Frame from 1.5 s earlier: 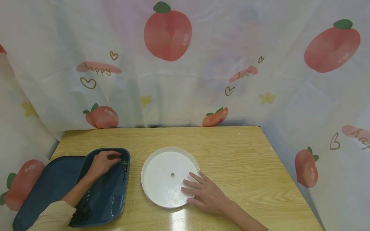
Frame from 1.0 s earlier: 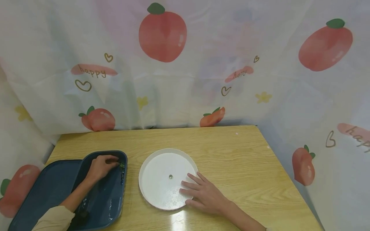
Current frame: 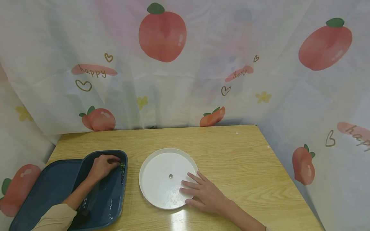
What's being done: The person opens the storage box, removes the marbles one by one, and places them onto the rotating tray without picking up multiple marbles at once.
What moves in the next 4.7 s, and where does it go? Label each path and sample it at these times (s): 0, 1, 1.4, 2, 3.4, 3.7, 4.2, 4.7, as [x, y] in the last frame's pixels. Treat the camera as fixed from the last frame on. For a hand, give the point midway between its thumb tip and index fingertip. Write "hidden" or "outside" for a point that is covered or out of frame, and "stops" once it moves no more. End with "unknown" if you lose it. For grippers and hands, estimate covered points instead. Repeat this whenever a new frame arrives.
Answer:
clear glass marble: hidden [122, 151] [140, 152] [162, 157] [171, 169] stops
left hand: [127, 162] [129, 151] [147, 152] [169, 157] [178, 167] [178, 168] [178, 167] [175, 164]

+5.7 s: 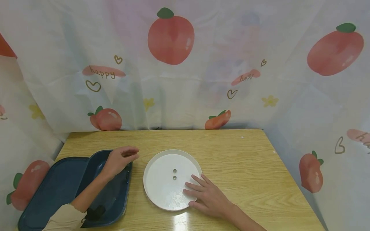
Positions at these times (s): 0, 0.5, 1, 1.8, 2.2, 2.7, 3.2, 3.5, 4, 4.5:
yellow-green glass marble: hidden hidden hidden hidden hidden [123, 158] [135, 155] [148, 158] [164, 162] [171, 167]
left hand: [146, 152] [136, 155] [133, 161] [136, 163] [136, 161] [132, 156] [143, 154] [155, 157] [171, 162] [178, 166]

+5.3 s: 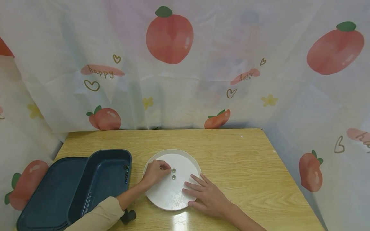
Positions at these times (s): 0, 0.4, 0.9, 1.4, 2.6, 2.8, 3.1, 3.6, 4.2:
left hand: [177, 170] [178, 171] [179, 171] [176, 168] [136, 156] [133, 158] [132, 159] [134, 163] [134, 165]

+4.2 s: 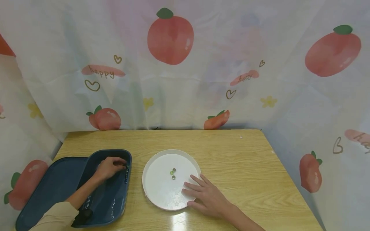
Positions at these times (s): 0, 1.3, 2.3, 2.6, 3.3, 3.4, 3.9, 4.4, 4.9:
dark glass marble: hidden [123, 159] [158, 160] [166, 163] [171, 167] stops
left hand: [134, 165] [131, 157] [165, 160] [173, 163] [178, 166] stops

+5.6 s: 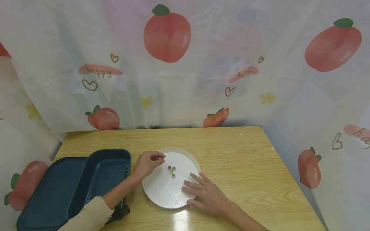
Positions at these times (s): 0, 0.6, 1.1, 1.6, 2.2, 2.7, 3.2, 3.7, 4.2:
teal glass marble: hidden hidden hidden hidden hidden hidden hidden [121, 151] [136, 150]
left hand: [171, 159] [142, 154] [131, 158] [134, 162] [136, 164] [136, 164] [135, 162] [129, 151] [144, 148]

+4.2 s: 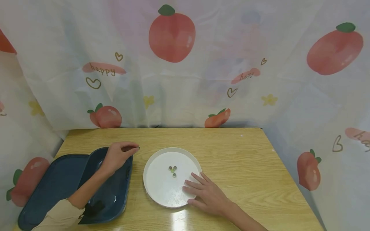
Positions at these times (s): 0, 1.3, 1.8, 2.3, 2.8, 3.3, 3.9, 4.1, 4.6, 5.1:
teal glass marble: [139, 148] [170, 159] [171, 161] [171, 163] stops
left hand: [146, 147] [176, 158] [178, 160] [178, 162] [178, 163] [178, 163] [176, 157] [175, 155] [159, 152] [141, 156]

